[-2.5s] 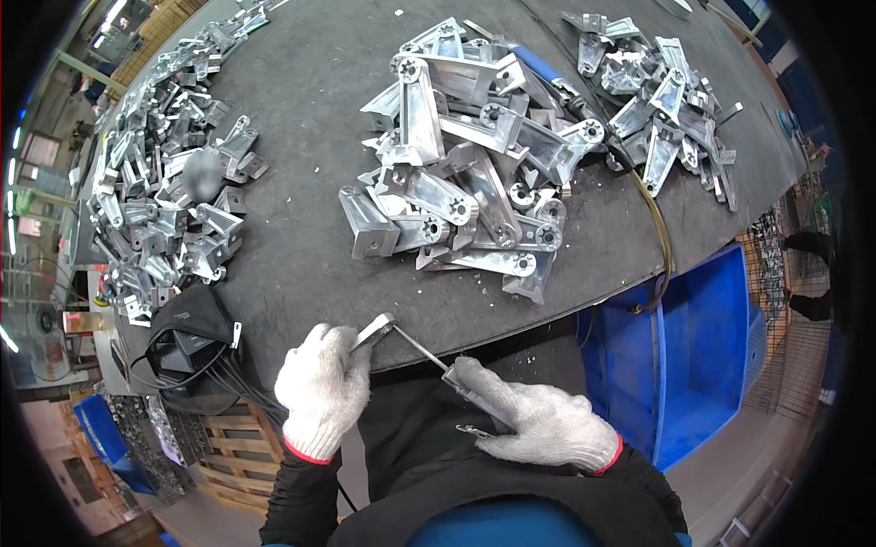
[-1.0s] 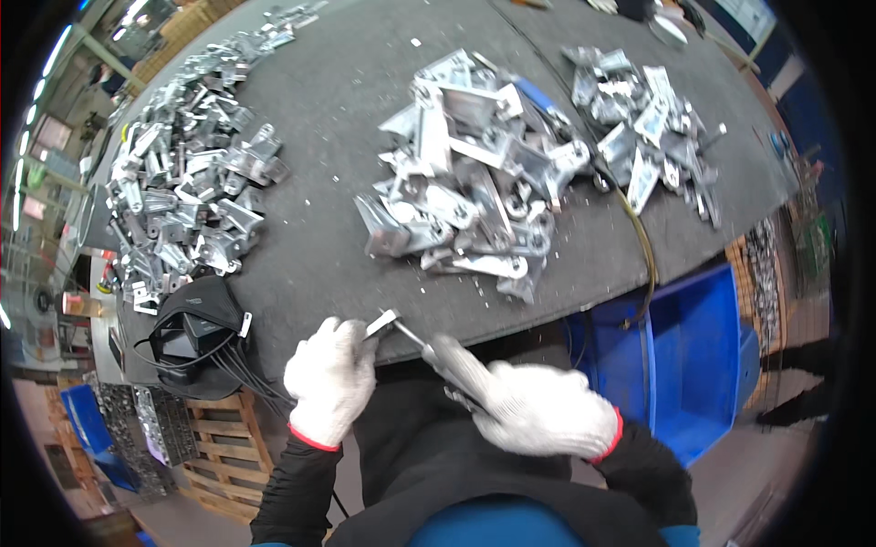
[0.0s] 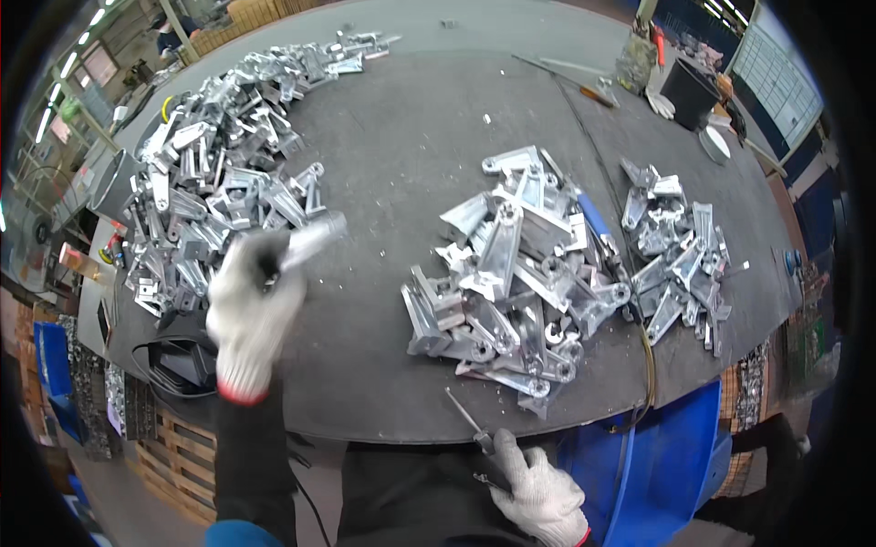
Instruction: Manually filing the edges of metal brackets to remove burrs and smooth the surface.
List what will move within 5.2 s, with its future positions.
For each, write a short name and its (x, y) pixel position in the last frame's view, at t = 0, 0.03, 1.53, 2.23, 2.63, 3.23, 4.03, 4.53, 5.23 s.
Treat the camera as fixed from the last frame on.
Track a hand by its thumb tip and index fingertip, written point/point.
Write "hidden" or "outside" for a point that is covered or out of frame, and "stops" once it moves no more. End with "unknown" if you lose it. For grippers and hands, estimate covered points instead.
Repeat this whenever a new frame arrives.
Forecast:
pneumatic filing tool: (489, 446) (490, 447) (472, 446) (475, 480) (456, 473) (464, 470) (503, 490) (494, 494) (444, 475)
silver metal bracket: (309, 241) (321, 278) (418, 406) (381, 393) (398, 426) (413, 432) (421, 445) (417, 440) (393, 426)
left hand: (287, 266)/(284, 243) (296, 295)/(294, 272) (395, 418)/(392, 410) (385, 452)/(398, 389) (387, 459)/(418, 405) (406, 453)/(430, 416) (416, 452)/(431, 422) (411, 455)/(428, 423) (385, 437)/(414, 409)
right hand: (499, 494)/(508, 431) (498, 496)/(509, 433) (496, 486)/(467, 446) (474, 527)/(477, 473) (464, 513)/(451, 465) (472, 500)/(464, 449) (497, 521)/(501, 457) (490, 516)/(498, 481) (466, 515)/(453, 441)

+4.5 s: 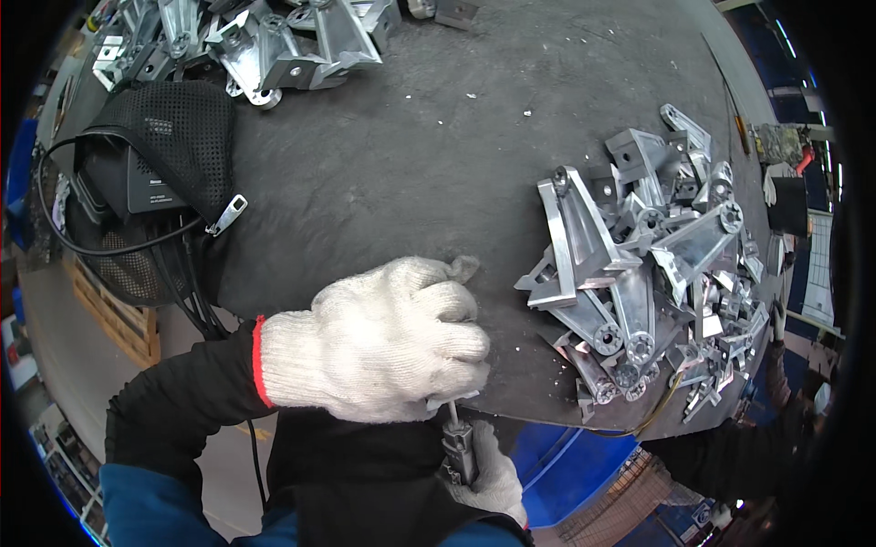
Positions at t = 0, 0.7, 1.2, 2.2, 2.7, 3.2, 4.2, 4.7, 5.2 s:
pneumatic filing tool: (458, 447) (447, 437) (496, 476) (471, 453) (443, 436) (447, 433) (509, 387) (496, 417) (482, 426)
silver metal bracket: (449, 398) (414, 361) (389, 353) (437, 389) (413, 367) (412, 365) (628, 165) stops
silver metal bracket: hidden hidden hidden hidden hidden hidden hidden (428, 307) (410, 321)
left hand: (420, 404)/(468, 376) (393, 366)/(458, 351) (402, 366)/(436, 316) (391, 417)/(469, 396) (388, 385)/(456, 359) (387, 378)/(457, 360) (548, 79)/(555, 62) (351, 331)/(411, 324) (355, 359)/(399, 326)
right hand: (445, 469)/(469, 434) (450, 488)/(470, 396) (469, 530)/(513, 448) (449, 498)/(485, 432) (435, 493)/(450, 416) (463, 467)/(476, 424) (487, 429)/(542, 366) (466, 458)/(516, 399) (455, 469)/(503, 417)

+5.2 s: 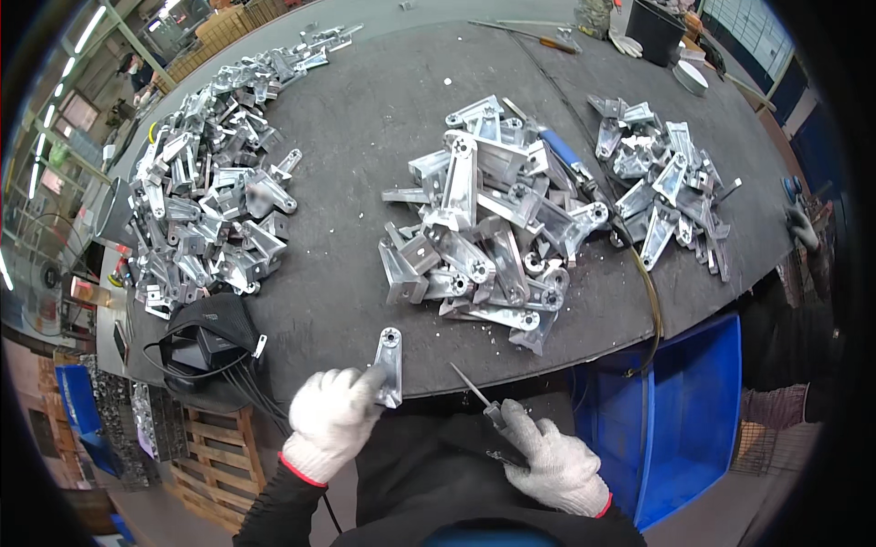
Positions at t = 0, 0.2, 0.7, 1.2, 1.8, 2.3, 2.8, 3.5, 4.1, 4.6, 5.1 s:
pneumatic filing tool: (501, 420) (488, 417) (484, 424) (467, 416) (455, 401) (505, 415) (492, 429) (460, 422) (508, 440) (523, 449) (516, 446)
silver metal bracket: (387, 366) (373, 359) (349, 367) (403, 369) (410, 368) (378, 335) (407, 373) (436, 403) (443, 404) stops
left hand: (372, 409)/(376, 369) (358, 411)/(356, 357) (342, 386)/(339, 354) (388, 385)/(393, 364) (390, 383)/(394, 365) (380, 367)/(379, 323) (414, 415)/(426, 349) (423, 413)/(447, 376) (433, 409)/(447, 377) stops
right hand: (506, 469)/(511, 403) (495, 468)/(499, 400) (491, 472)/(489, 406) (480, 462)/(474, 387) (479, 453)/(454, 388) (502, 463)/(505, 402) (495, 476)/(489, 417) (483, 454)/(456, 408) (515, 481)/(510, 414) (516, 483)/(517, 443) (512, 473)/(515, 416)

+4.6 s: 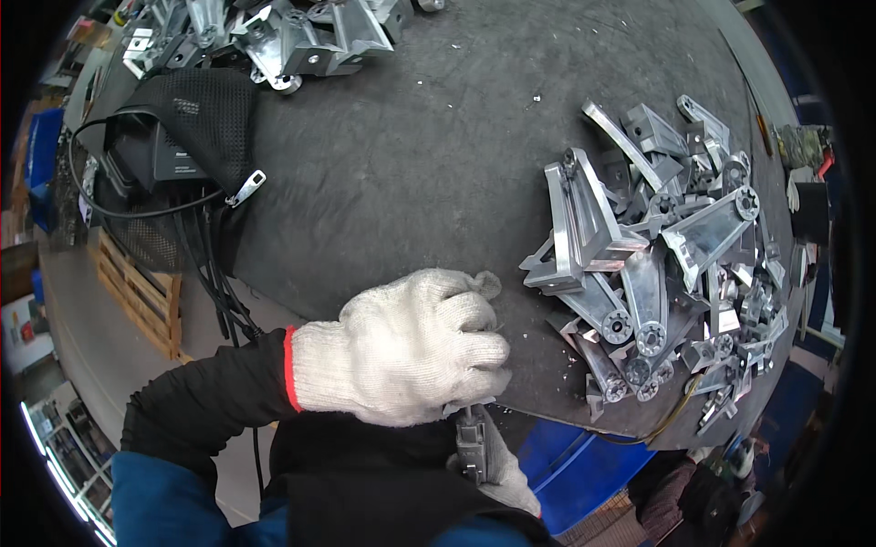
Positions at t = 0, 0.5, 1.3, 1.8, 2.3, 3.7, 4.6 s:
pneumatic filing tool: (472, 440) (471, 438) (517, 440) (509, 430) (460, 435) (513, 391) (498, 411)
silver metal bracket: (467, 405) (462, 397) (412, 391) (410, 444) (422, 354) (679, 126) (656, 127)
left hand: (450, 398)/(493, 377) (440, 392)/(491, 377) (401, 451)/(473, 381) (414, 486)/(494, 413) (410, 361)/(470, 350) (678, 137)/(663, 99) outside
right hand: (449, 472)/(468, 427) (451, 459)/(490, 409) (472, 487)/(536, 426) (477, 465)/(543, 413) (445, 475)/(481, 413) (487, 432)/(541, 362) (470, 456)/(525, 393)

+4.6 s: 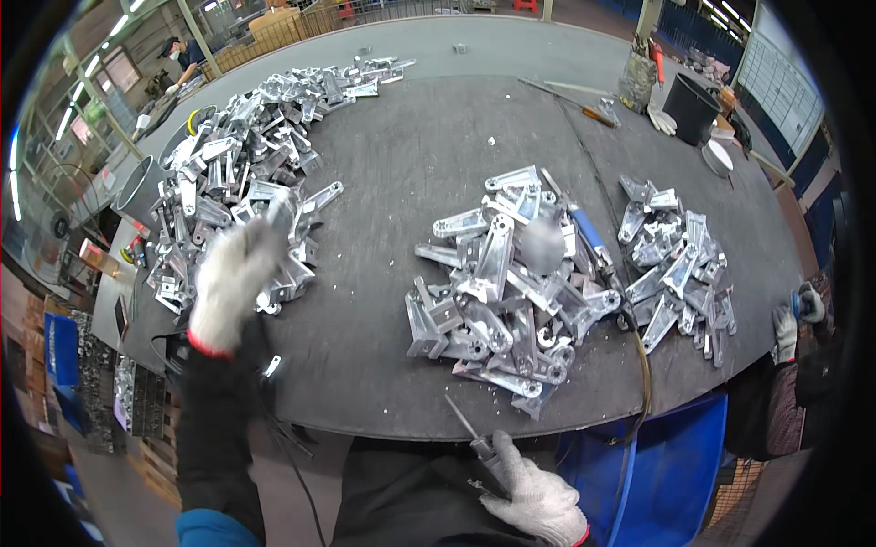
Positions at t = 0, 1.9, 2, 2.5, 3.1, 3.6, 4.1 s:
pneumatic filing tool: (489, 457) (502, 463) (488, 476) (477, 479) (486, 483) (482, 487) (471, 472)
silver metal bracket: (281, 219) (396, 397) (408, 414) (414, 432) (430, 443) (436, 446) (428, 440)
left hand: (274, 251)/(272, 248) (374, 421)/(397, 367) (406, 450)/(426, 396) (406, 455)/(430, 411) (420, 455)/(440, 416) (422, 458)/(443, 419) (418, 452)/(437, 420)
right hand: (488, 500)/(502, 434) (492, 500)/(501, 448) (485, 507)/(490, 455) (485, 519)/(470, 469) (490, 515)/(482, 469) (477, 517)/(495, 456) (470, 511)/(484, 451)

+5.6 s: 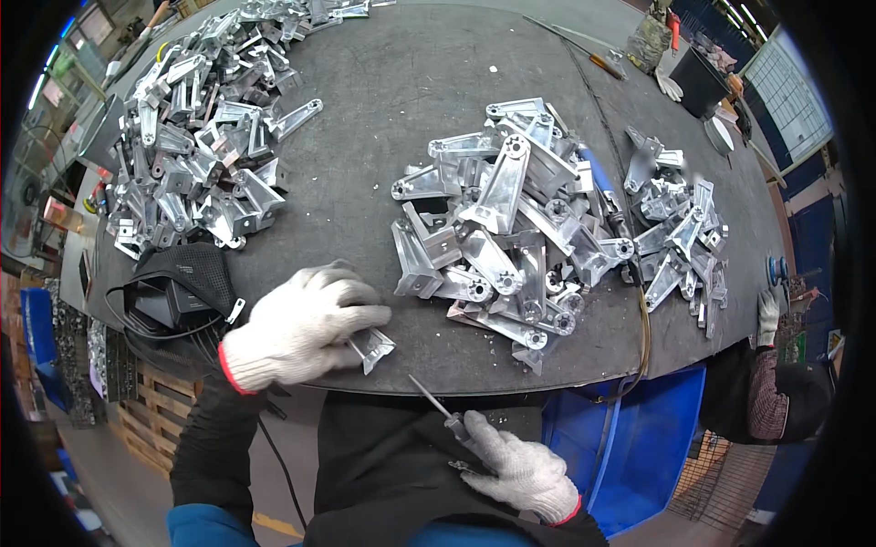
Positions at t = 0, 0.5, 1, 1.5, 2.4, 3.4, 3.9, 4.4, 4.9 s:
pneumatic filing tool: (464, 435) (453, 431) (463, 445) (462, 444) (461, 439) (439, 421) (448, 420) (481, 403) (471, 402)
silver metal bracket: (367, 343) (396, 389) (403, 393) (400, 391) (404, 362) (411, 365) (410, 365) (368, 228) (368, 228)
silver metal bracket: hidden hidden hidden hidden hidden hidden (259, 190) (259, 190) (384, 352)
left hand: (354, 363)/(383, 322) (393, 412)/(414, 367) (396, 411)/(418, 372) (397, 399)/(417, 374) (378, 373)/(371, 363) (378, 382)/(376, 376) (388, 376)/(378, 368) (332, 233)/(329, 195) (388, 362)/(376, 335)
right hand: (463, 476)/(472, 412) (464, 474)/(455, 415) (458, 482)/(475, 410) (459, 492)/(480, 418) (459, 485)/(477, 412) (440, 479)/(447, 400) (457, 480)/(460, 402) (477, 446)/(486, 378) (464, 455)/(481, 382)

